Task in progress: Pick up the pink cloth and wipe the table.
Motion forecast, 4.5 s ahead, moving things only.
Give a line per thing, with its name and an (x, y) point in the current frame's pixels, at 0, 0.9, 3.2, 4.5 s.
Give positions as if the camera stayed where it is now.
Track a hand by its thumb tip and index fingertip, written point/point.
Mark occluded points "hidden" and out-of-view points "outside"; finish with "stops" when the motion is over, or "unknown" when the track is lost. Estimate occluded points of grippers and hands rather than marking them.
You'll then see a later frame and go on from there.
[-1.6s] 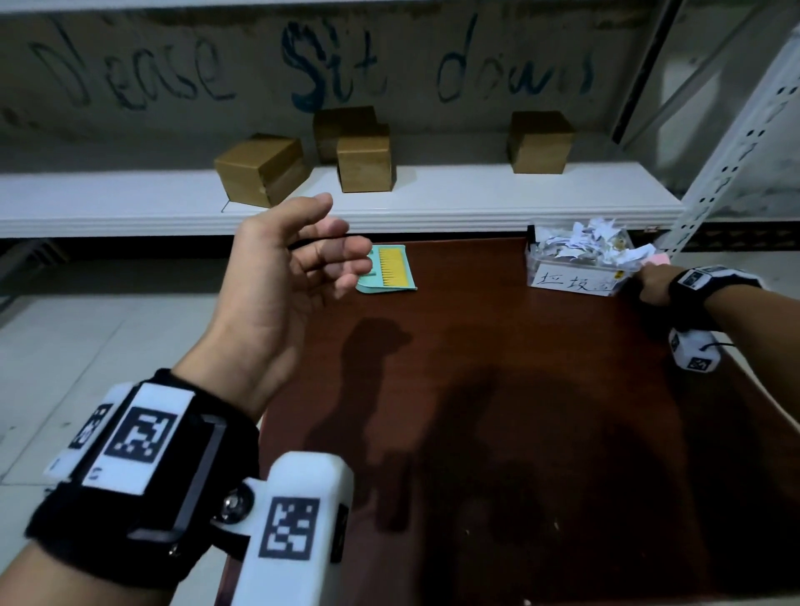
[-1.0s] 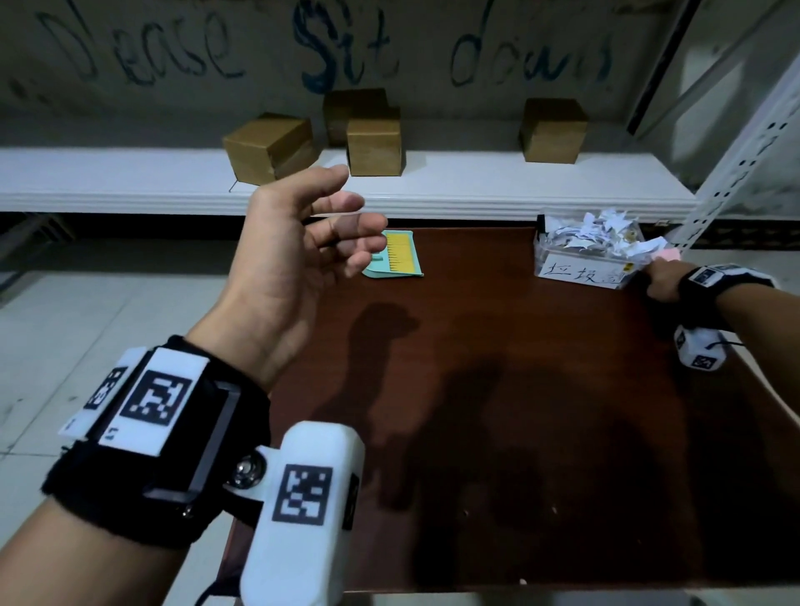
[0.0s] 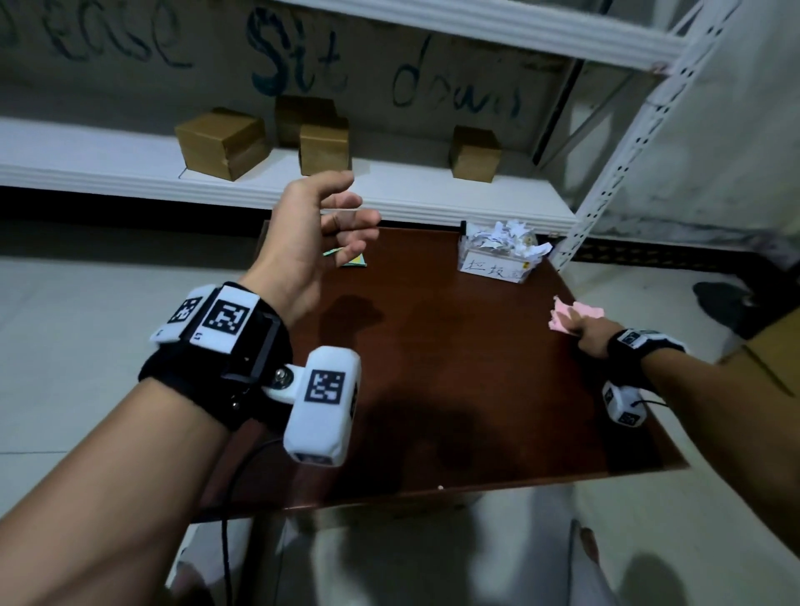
pink cloth: (574, 314) (632, 401) hidden (552, 368)
left hand: (353, 176)/(359, 199) (359, 190)/(366, 212) (224, 176)/(240, 201) (287, 185)/(295, 207)
right hand: (581, 339)/(557, 307) (643, 437)/(613, 395) unknown

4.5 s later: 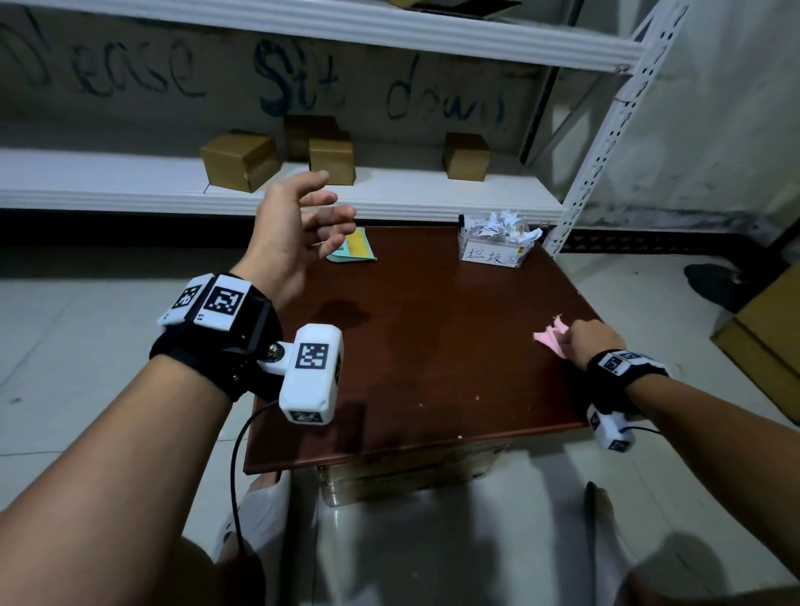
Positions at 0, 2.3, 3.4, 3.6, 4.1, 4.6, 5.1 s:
pink cloth: (551, 336) hidden (462, 293) (497, 292) (565, 299) (554, 288) (440, 280)
left hand: (327, 176)/(332, 195) (227, 138)/(255, 162) (257, 163)/(274, 185) (264, 164)/(281, 188) (276, 168)/(290, 192) (277, 163)/(292, 185) (275, 154)/(289, 175)
right hand: (545, 332)/(568, 334) (295, 342)/(299, 329) (442, 311)/(444, 302) (478, 308)/(474, 300) (550, 307)/(549, 301) (538, 292)/(537, 290) (422, 298)/(421, 296)

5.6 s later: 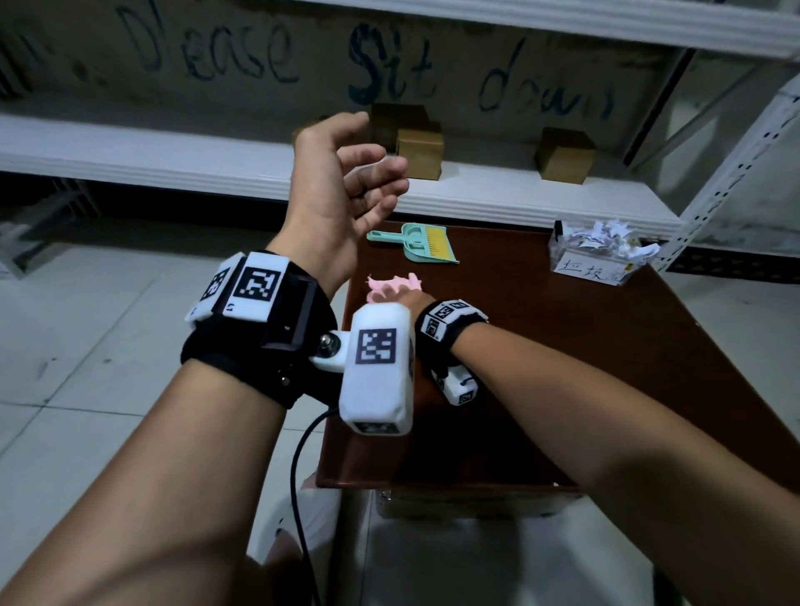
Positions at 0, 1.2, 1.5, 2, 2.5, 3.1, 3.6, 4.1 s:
pink cloth: (394, 286) (489, 288) (567, 297) (656, 315) (693, 349) (594, 328) (520, 298) (506, 268)
left hand: (368, 123)/(388, 150) (381, 130)/(400, 156) (397, 132)/(409, 158) (423, 139)/(433, 164) (432, 137)/(441, 162) (424, 129)/(436, 155) (401, 130)/(414, 156) (383, 127)/(399, 153)
right hand: (375, 318)/(375, 298) (469, 308)/(463, 294) (548, 315)/(546, 300) (624, 325)/(630, 311) (652, 356)/(661, 347) (552, 342)/(574, 333) (493, 312)/(503, 299) (480, 282)/(487, 270)

